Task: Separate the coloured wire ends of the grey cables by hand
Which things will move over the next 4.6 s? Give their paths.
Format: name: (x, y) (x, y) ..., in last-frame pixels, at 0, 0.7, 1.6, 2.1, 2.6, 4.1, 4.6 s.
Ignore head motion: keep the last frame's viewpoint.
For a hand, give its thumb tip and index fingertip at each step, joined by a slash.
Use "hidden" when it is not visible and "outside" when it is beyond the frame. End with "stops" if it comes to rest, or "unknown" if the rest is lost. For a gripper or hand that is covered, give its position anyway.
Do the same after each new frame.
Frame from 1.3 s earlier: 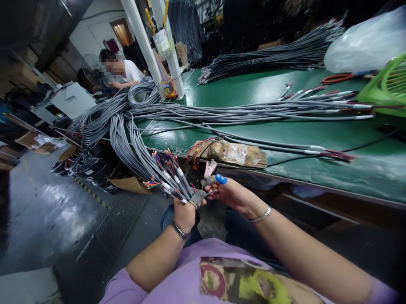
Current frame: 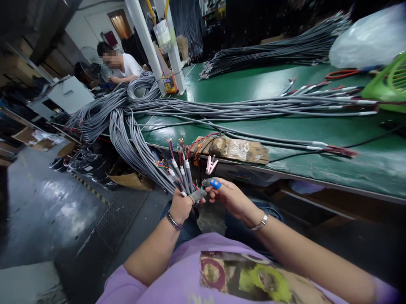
bundle of grey cables with coloured wire ends: (184, 181) (192, 183) (184, 181) (181, 180) (181, 180) (185, 170) (190, 168)
left hand: (205, 190)/(203, 194) (213, 197)/(208, 195) (203, 188)/(203, 193) (203, 187)/(202, 191) (202, 189)/(202, 193) (210, 181)/(207, 188) (213, 182)/(209, 186)
right hand: (209, 181)/(207, 185) (202, 185)/(206, 188) (201, 185)/(202, 187) (202, 182)/(205, 188) (201, 182)/(206, 188) (217, 161)/(209, 169) (216, 155)/(209, 163)

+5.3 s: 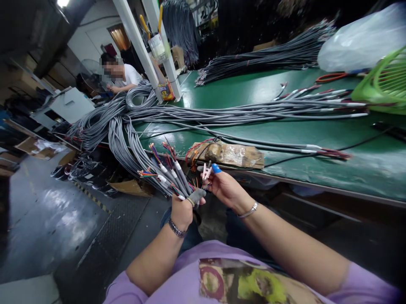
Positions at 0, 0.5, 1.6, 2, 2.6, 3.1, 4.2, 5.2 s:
bundle of grey cables with coloured wire ends: (178, 182) (182, 179) (176, 185) (174, 183) (176, 183) (184, 189) (179, 177) (174, 183)
left hand: (202, 189)/(201, 195) (204, 187)/(202, 194) (200, 192)/(200, 198) (199, 186)/(199, 193) (202, 187)/(201, 194) (206, 199)/(204, 201) (202, 187)/(201, 193) (197, 184)/(198, 194)
right hand: (211, 166)/(204, 173) (210, 163)/(206, 170) (210, 165)/(203, 171) (215, 166)/(206, 174) (215, 163)/(205, 172) (201, 194)/(203, 196) (213, 163)/(203, 173) (215, 165)/(204, 174)

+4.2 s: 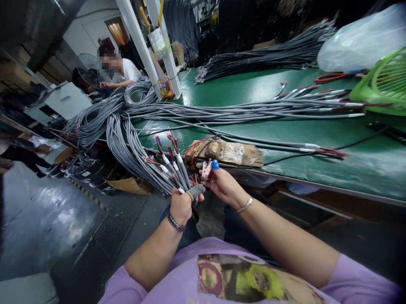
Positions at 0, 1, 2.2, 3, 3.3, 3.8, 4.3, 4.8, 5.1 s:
bundle of grey cables with coloured wire ends: (179, 175) (173, 181) (170, 184) (154, 186) (159, 187) (177, 188) (148, 192) (152, 206) (184, 186)
left hand: (202, 185)/(201, 191) (197, 182)/(198, 191) (194, 188)/(194, 195) (175, 190)/(181, 186) (183, 192)/(186, 195) (202, 209)/(197, 196) (161, 202)/(172, 205) (174, 217)/(175, 212) (203, 193)/(209, 193)
right hand: (213, 161)/(203, 171) (215, 163)/(204, 171) (216, 165)/(209, 173) (212, 188)/(208, 189) (187, 213)/(185, 209) (184, 200)/(195, 207) (198, 228)/(196, 231) (242, 196)/(241, 194) (217, 209)/(219, 215)

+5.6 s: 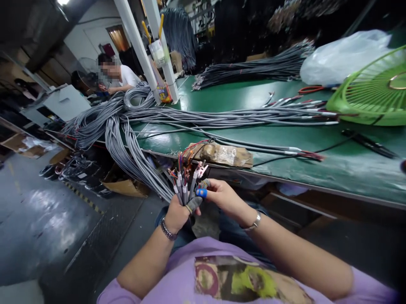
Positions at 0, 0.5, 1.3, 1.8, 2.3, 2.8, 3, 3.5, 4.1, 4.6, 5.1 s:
bundle of grey cables with coloured wire ends: (185, 190) (180, 187) (178, 189) (174, 181) (181, 175) (181, 177) (179, 178) (180, 171) (177, 182) stops
left hand: (201, 197)/(199, 210) (199, 190)/(198, 196) (196, 193)/(196, 201) (195, 188)/(193, 192) (200, 185)/(197, 189) (200, 190)/(197, 192) (198, 189)/(194, 194) (198, 184)/(195, 187) (198, 189)/(196, 194) (198, 185)/(198, 190) (197, 184)/(197, 191)
right hand: (195, 191)/(199, 193) (200, 189)/(202, 193) (198, 187)/(201, 193) (205, 166)/(200, 176) (206, 159)/(199, 171) (207, 160)/(201, 170) (203, 164)/(199, 170) (204, 160)/(199, 168) stops

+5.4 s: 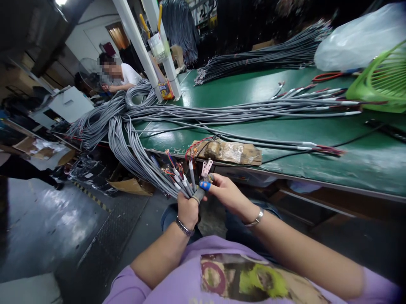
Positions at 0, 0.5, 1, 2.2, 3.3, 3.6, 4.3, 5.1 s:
bundle of grey cables with coloured wire ends: (186, 186) (185, 186) (180, 183) (183, 184) (181, 184) (181, 180) (185, 177) (192, 188)
left hand: (206, 187)/(204, 194) (206, 191)/(204, 199) (202, 188)/(201, 194) (204, 189)/(203, 193) (202, 188)/(200, 193) (201, 184)/(201, 189) (204, 182)/(203, 188) (208, 197)/(207, 202)
right hand: (200, 186)/(204, 187) (202, 188)/(203, 192) (214, 167)/(208, 177) (210, 162)/(204, 169) (209, 162)/(205, 168) (213, 163)/(205, 172) (210, 162)/(204, 168) (202, 193)/(202, 193)

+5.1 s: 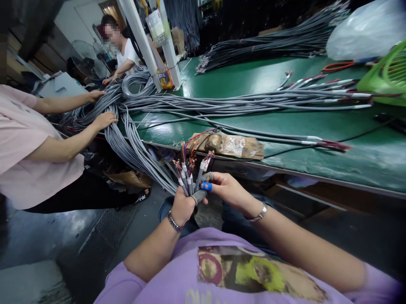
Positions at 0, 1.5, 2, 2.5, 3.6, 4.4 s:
bundle of grey cables with coloured wire ends: (191, 182) (181, 175) (184, 182) (178, 173) (187, 182) (177, 174)
left hand: (207, 190)/(206, 195) (203, 177)/(204, 184) (203, 186)/(203, 192) (203, 177)/(201, 180) (205, 188)/(205, 196) (201, 177)/(199, 184)
right hand: (201, 186)/(201, 187) (214, 159)/(207, 168) (202, 185)/(205, 187) (208, 153)/(204, 163) (201, 184)/(204, 188) (212, 155)/(205, 164)

